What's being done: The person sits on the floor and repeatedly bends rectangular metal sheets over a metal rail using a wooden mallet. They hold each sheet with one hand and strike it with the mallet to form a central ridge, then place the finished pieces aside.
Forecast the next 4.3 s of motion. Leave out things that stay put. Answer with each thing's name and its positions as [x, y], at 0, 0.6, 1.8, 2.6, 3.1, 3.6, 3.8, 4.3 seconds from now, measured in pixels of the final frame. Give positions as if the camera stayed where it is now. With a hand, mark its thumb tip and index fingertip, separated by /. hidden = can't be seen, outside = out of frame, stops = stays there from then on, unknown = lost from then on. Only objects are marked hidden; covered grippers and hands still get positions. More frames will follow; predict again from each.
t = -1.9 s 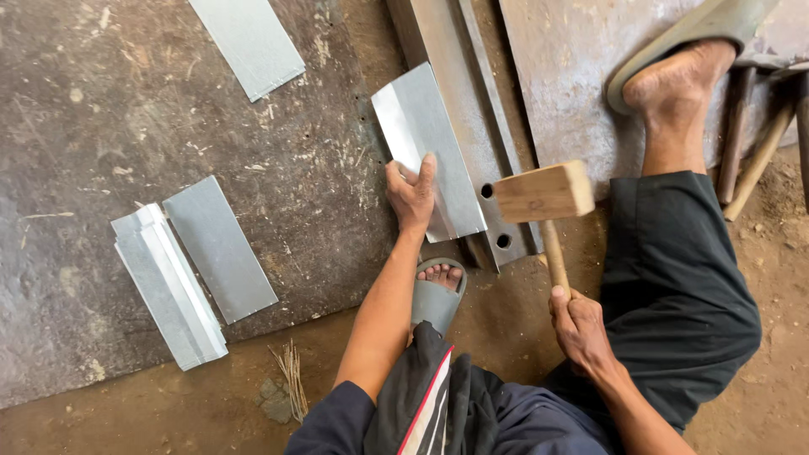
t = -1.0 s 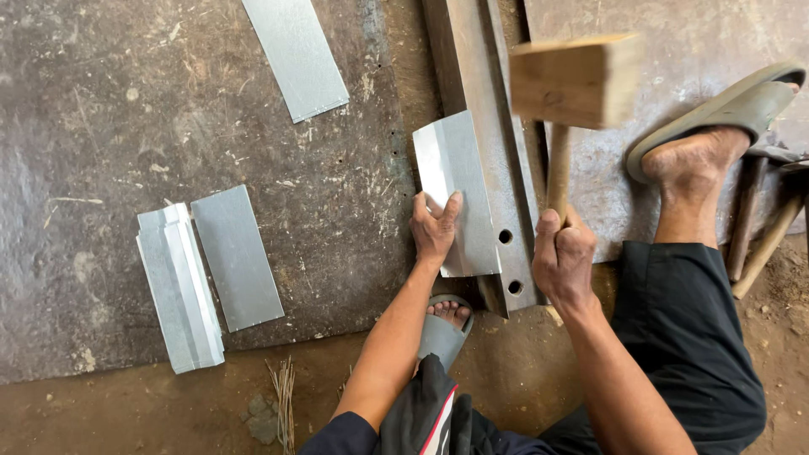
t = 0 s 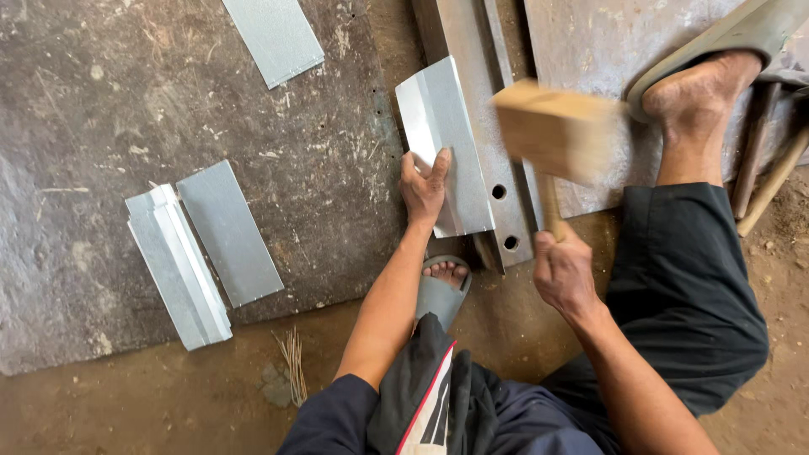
wooden mallet: [552, 136] [560, 174] [608, 192] [607, 194] [543, 208] [549, 245] [549, 199] [511, 67]
creased rectangular metal sheet: [445, 147] [445, 146] [498, 184] [441, 131] stops
left hand: [447, 154]/[426, 165] [446, 154]/[424, 165] [488, 219]/[439, 153] [453, 163]/[426, 162] [452, 163]/[424, 165] [452, 163]/[426, 164] [452, 158]/[426, 165] [452, 156]/[427, 160]
right hand: [544, 227]/[544, 241] [570, 275]/[567, 300] [495, 211]/[507, 214] [571, 260]/[588, 266] [551, 297]/[549, 318] [540, 300]/[543, 311] [549, 275]/[554, 300] [533, 146]/[529, 181]

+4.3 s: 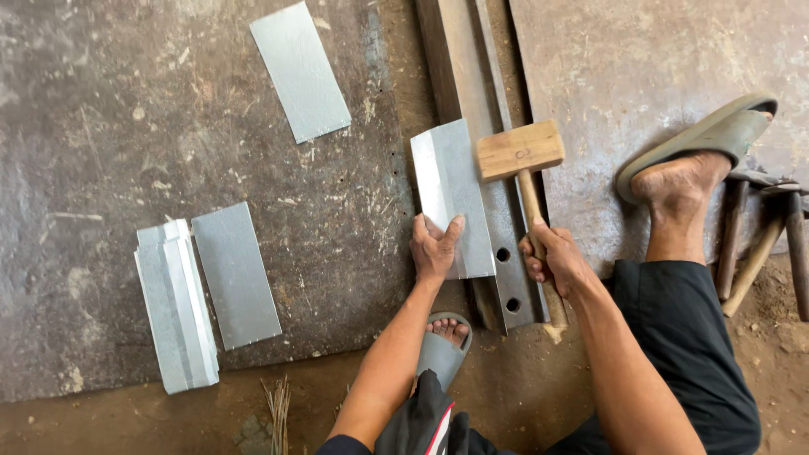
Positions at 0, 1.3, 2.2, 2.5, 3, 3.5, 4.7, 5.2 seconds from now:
wooden mallet: [521, 152] [496, 151] [594, 265] [596, 251] [610, 270] [610, 270] [595, 268] [573, 284]
creased rectangular metal sheet: [453, 198] [450, 198] [450, 198] [454, 203] [526, 273] [523, 262] [450, 200] [449, 199]
left hand: [462, 222]/[436, 222] [460, 220]/[434, 227] [459, 223]/[435, 222] [448, 216]/[443, 222] [502, 286]/[529, 316] [490, 275]/[484, 264] [462, 252]/[456, 238] [461, 253]/[457, 238]
right hand: [537, 219]/[533, 251] [517, 236]/[528, 261] [567, 331]/[558, 354] [572, 321]/[555, 345] [546, 277]/[530, 280] [526, 267]/[522, 268] [571, 341]/[569, 365] [561, 361]/[562, 384]

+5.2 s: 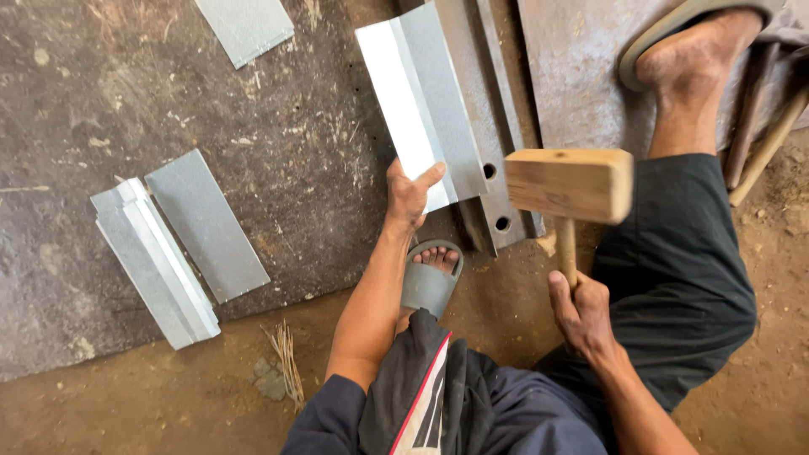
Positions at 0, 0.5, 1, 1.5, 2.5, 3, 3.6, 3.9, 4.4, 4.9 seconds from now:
wooden mallet: [566, 188] [691, 169] [695, 258] [609, 207] [514, 87] [528, 45] outside [455, 17] [605, 49] [528, 147]
creased rectangular metal sheet: [421, 107] [422, 107] [425, 109] [423, 107] [433, 129] stops
left hand: [441, 169]/[436, 152] [441, 166]/[435, 152] [442, 167]/[435, 147] [441, 167]/[432, 148] [450, 139]/[422, 70] [448, 141]/[422, 70] [447, 141]/[423, 74] [446, 139]/[421, 70] stops
right hand: [554, 272]/[556, 293] [584, 275]/[562, 275] [573, 278]/[561, 286] [561, 277]/[551, 298] [485, 196]/[503, 217] [536, 151]/[530, 190] [560, 148]/[539, 180] [506, 133]/[517, 162] [560, 191]/[547, 226] [543, 246]/[544, 265]

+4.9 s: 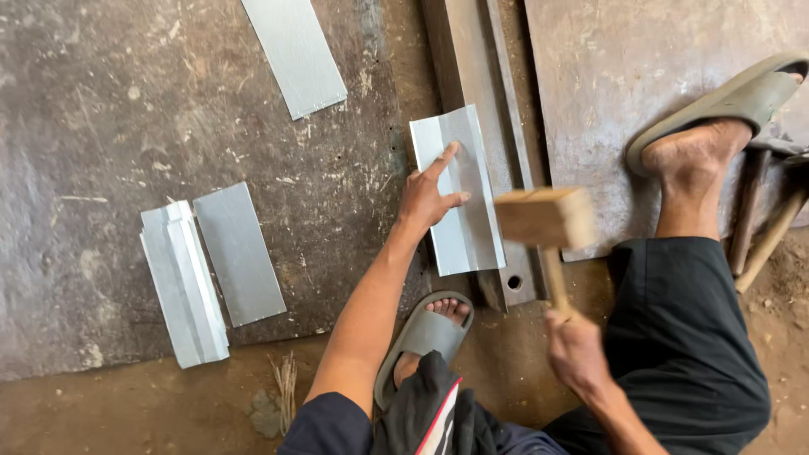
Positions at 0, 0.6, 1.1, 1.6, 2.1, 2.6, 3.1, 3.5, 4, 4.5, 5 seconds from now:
wooden mallet: [544, 220] [782, 232] [580, 73] [628, 138] [530, 233] [653, 293] [652, 288] [561, 200] [718, 159] [565, 92] [574, 165]
left hand: [469, 204]/[456, 143] [468, 200]/[456, 142] [469, 198]/[456, 138] [470, 197]/[455, 137] [468, 202]/[454, 147] [466, 206]/[451, 151] [466, 205]/[451, 148] [467, 200]/[453, 143] [467, 198]/[453, 143] [466, 200]/[452, 144] [455, 204]/[455, 200]
right hand: [553, 311]/[553, 331] [614, 262]/[576, 275] [531, 200]/[531, 223] [576, 262]/[557, 287] [559, 340]/[556, 356] [569, 360]/[556, 381] [569, 356]/[554, 378] [564, 307]/[556, 324] [581, 258]/[561, 278] [544, 210]/[530, 244] [557, 255]/[577, 273]

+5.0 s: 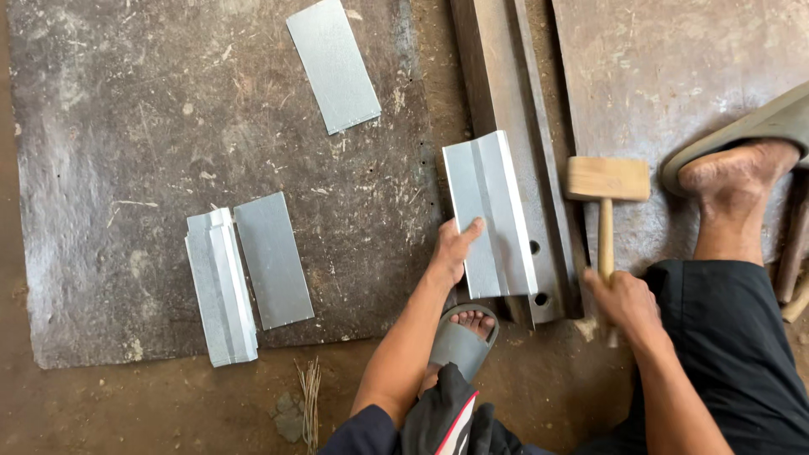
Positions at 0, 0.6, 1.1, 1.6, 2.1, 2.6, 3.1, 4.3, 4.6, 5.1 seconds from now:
wooden mallet: [607, 181] [625, 197] [625, 197] [626, 199] [594, 240] [780, 325] [583, 265] [567, 188] [568, 186] [567, 169]
creased rectangular metal sheet: [489, 215] [552, 274] [539, 232] [486, 187] [480, 188] [480, 188] [483, 185] [491, 206] stops
left hand: [484, 217]/[484, 214] [545, 239]/[544, 227] [519, 264]/[516, 250] [499, 242]/[488, 219] [495, 243]/[481, 215] [495, 243]/[484, 220] [496, 241]/[484, 215] [495, 233]/[457, 190] [503, 222]/[483, 153] [502, 221]/[484, 156]
right hand: [589, 272]/[610, 291] [569, 279]/[576, 299] [531, 255]/[545, 274] [606, 285]/[626, 289] [602, 358]/[591, 379] [650, 392]/[618, 389] [573, 363]/[583, 389] [528, 285]/[542, 309] [529, 283]/[546, 308] [582, 262]/[585, 298]

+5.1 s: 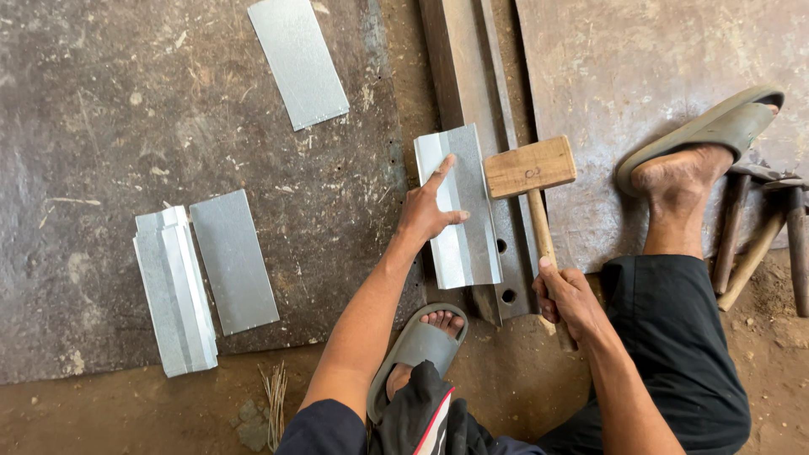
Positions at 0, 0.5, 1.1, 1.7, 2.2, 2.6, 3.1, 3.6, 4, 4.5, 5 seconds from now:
wooden mallet: [530, 169] [684, 119] [512, 177] [564, 221] [765, 179] [754, 176] [539, 176] [682, 284] [561, 266] [563, 245] [625, 186]
right hand: [544, 259]/[546, 294] [587, 275]/[561, 282] [547, 275]/[543, 297] [564, 335]/[556, 361] [609, 269]/[578, 278] [606, 226]/[572, 245] [542, 277]/[536, 299] [567, 345]/[552, 365] [550, 374]/[540, 400] [553, 350]/[544, 379] [557, 282]/[544, 301]

